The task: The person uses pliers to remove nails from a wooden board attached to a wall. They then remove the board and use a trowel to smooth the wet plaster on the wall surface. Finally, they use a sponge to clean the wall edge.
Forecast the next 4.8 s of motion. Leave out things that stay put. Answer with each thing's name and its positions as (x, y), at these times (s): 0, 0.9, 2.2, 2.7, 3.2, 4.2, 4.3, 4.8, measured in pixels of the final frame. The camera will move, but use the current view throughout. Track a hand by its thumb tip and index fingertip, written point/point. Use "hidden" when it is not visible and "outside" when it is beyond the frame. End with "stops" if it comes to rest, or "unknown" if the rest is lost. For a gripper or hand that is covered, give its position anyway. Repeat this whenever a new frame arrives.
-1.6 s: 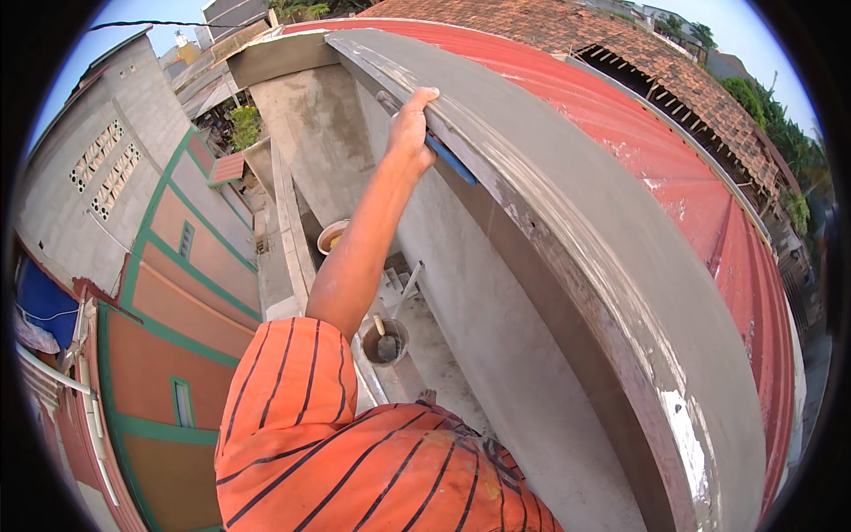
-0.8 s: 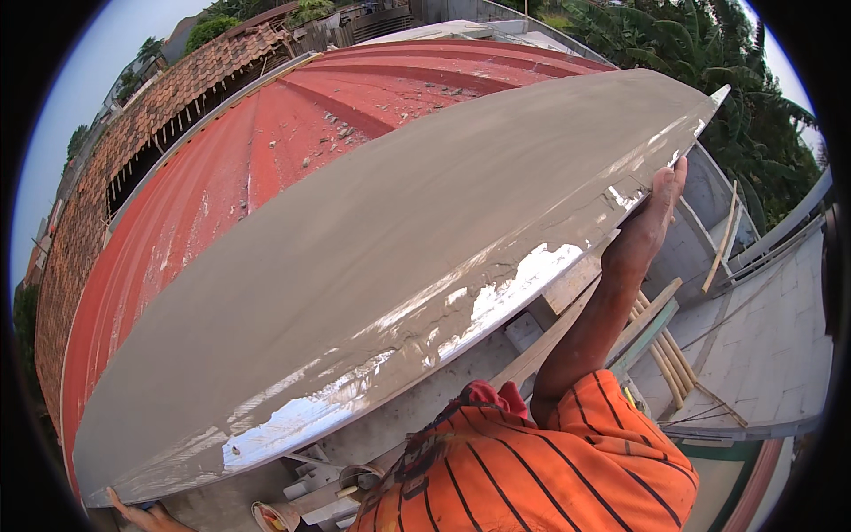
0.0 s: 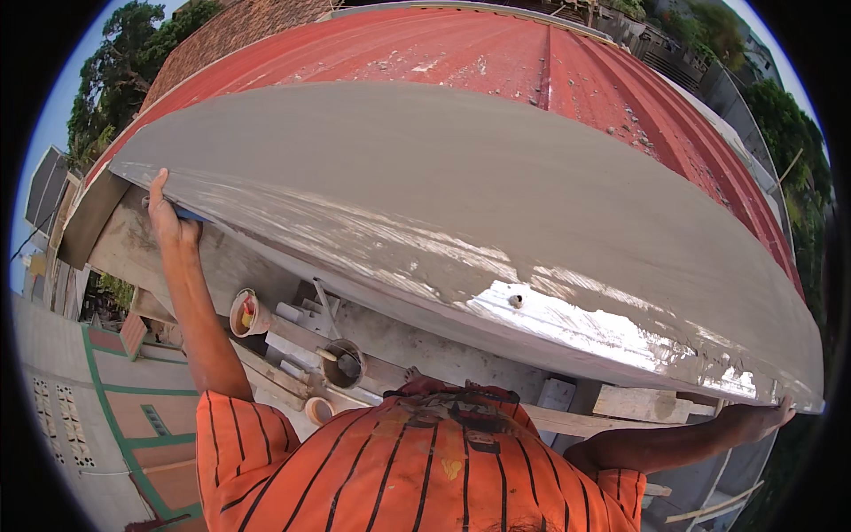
long mortar-stained straightedge board: (519, 306) (524, 302) (575, 258) (573, 260) (517, 296) (490, 306) (488, 306) (474, 300)
blue-handled pliers: (183, 213) (188, 211) (198, 208) (196, 210) (199, 206) (172, 204) (170, 204) hidden

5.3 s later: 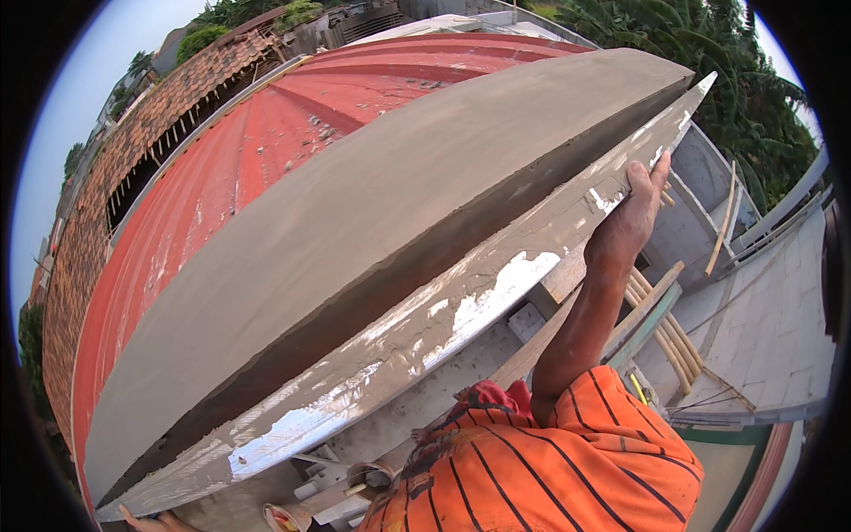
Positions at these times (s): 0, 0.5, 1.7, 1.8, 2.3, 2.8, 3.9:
long mortar-stained straightedge board: (299, 426) (414, 445) (448, 390) (450, 385) (451, 385) (493, 345) (541, 311)
blue-handled pliers: hidden hidden (331, 499) (370, 470) hidden hidden hidden
left hand: (117, 498)/(118, 486) outside/(150, 520) (295, 488)/(301, 485) (323, 463)/(331, 463) (408, 407)/(415, 409) (444, 385)/(454, 392) (460, 398)/(448, 379)
right hand: (640, 165)/(656, 152) (645, 227)/(661, 204) (588, 256)/(601, 255) (594, 256)/(607, 259) (507, 364)/(505, 364) (476, 350)/(472, 362) (540, 307)/(540, 311)

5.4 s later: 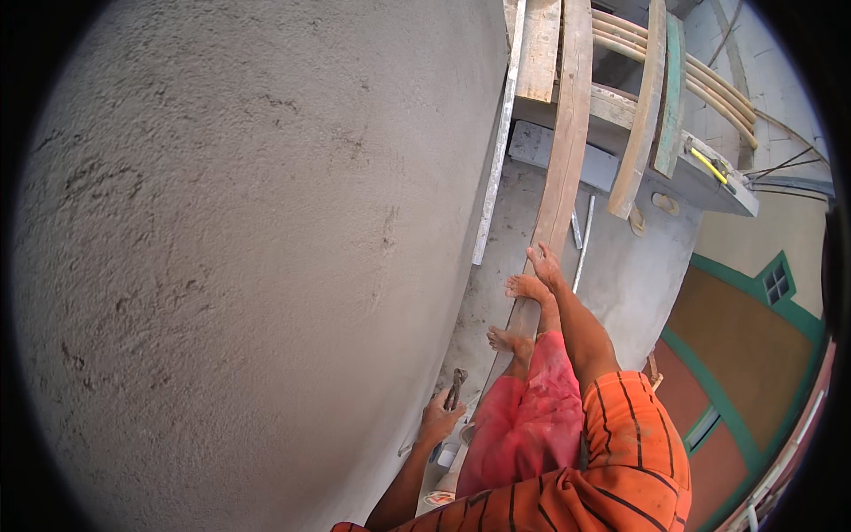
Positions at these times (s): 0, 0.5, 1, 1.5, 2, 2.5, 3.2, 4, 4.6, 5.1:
blue-handled pliers: (453, 395) (388, 425) (387, 414) (463, 445) (522, 461) (564, 470) (563, 471) (588, 424) (541, 494) outside
left hand: (463, 404)/(456, 403) (408, 427)/(398, 420) (410, 417)/(411, 404) (483, 430)/(498, 423) (573, 415)/(583, 406) (557, 466)/(563, 466) (553, 469)/(559, 470) (572, 431)/(572, 424) (525, 502)/(529, 492) outside
right hand: (528, 248)/(541, 242) (547, 380)/(548, 363) (313, 233)/(345, 205) (311, 231)/(354, 202) (300, 215)/(347, 200) (373, 490)/(370, 479) (345, 511)/(335, 507) outside outside outside

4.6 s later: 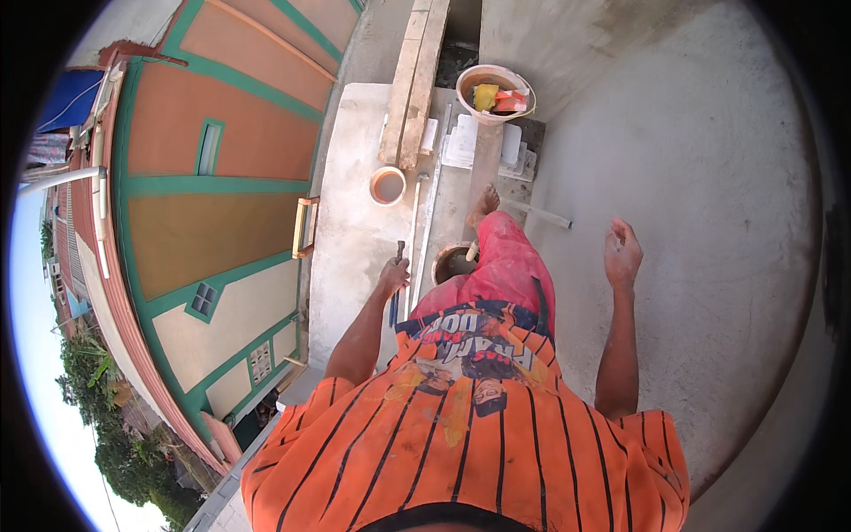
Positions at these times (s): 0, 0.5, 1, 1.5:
blue-handled pliers: (396, 277) (527, 169) (577, 224) (545, 287)
left hand: (407, 258)/(407, 263) (529, 143)/(534, 156) (522, 158)/(530, 142) (526, 127)/(518, 123)
right hand: (613, 232)/(617, 220) (553, 187)/(569, 162) (566, 232)/(576, 230) (532, 289)/(539, 290)

